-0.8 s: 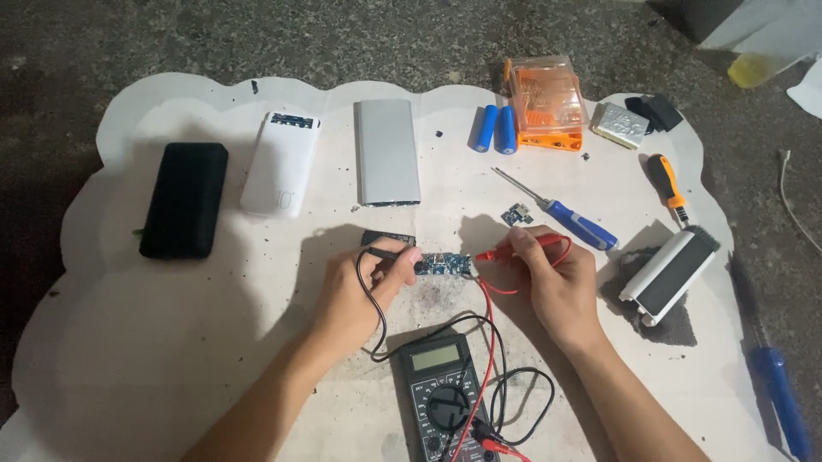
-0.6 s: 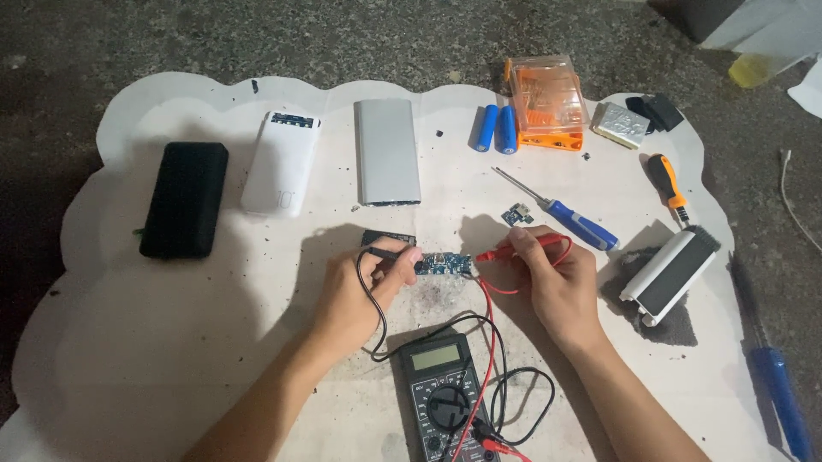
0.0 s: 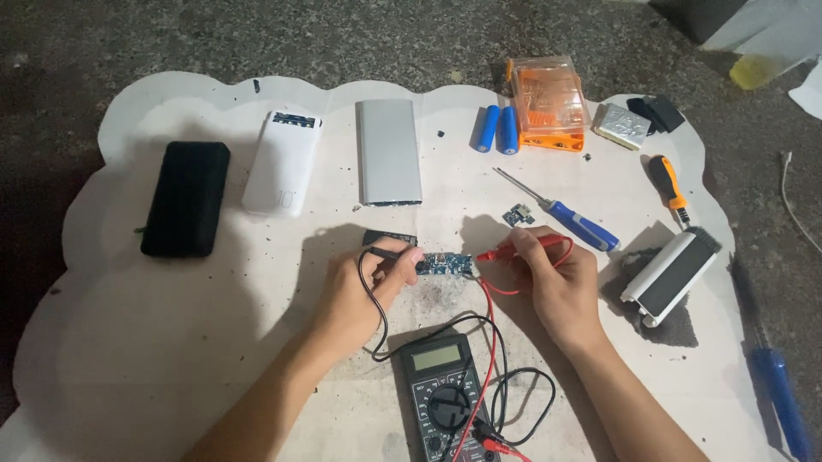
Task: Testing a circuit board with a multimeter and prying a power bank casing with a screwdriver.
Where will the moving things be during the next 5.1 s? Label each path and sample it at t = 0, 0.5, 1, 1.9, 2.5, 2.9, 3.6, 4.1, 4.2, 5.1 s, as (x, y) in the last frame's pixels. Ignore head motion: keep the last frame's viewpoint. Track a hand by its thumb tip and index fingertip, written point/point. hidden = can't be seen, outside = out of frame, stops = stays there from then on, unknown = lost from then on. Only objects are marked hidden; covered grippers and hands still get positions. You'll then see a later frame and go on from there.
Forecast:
red multimeter probe: (511, 249) (512, 250) (511, 250) (509, 250) (502, 254) (502, 254) (500, 258) stops
left hand: (417, 255)/(418, 269) (417, 255)/(419, 269) (418, 257)/(418, 267) (418, 255)/(418, 268) (417, 254)/(418, 266) (417, 256)/(418, 267) (403, 240)/(410, 253) (413, 247)/(413, 261) (405, 243)/(409, 256) (407, 244)/(407, 262)
right hand: (518, 232)/(505, 247) (515, 234)/(501, 248) (513, 235)/(498, 249) (514, 233)/(500, 248) (491, 238)/(478, 249) (493, 240)/(479, 248) (495, 238)/(483, 249) (487, 247)/(474, 256) stops

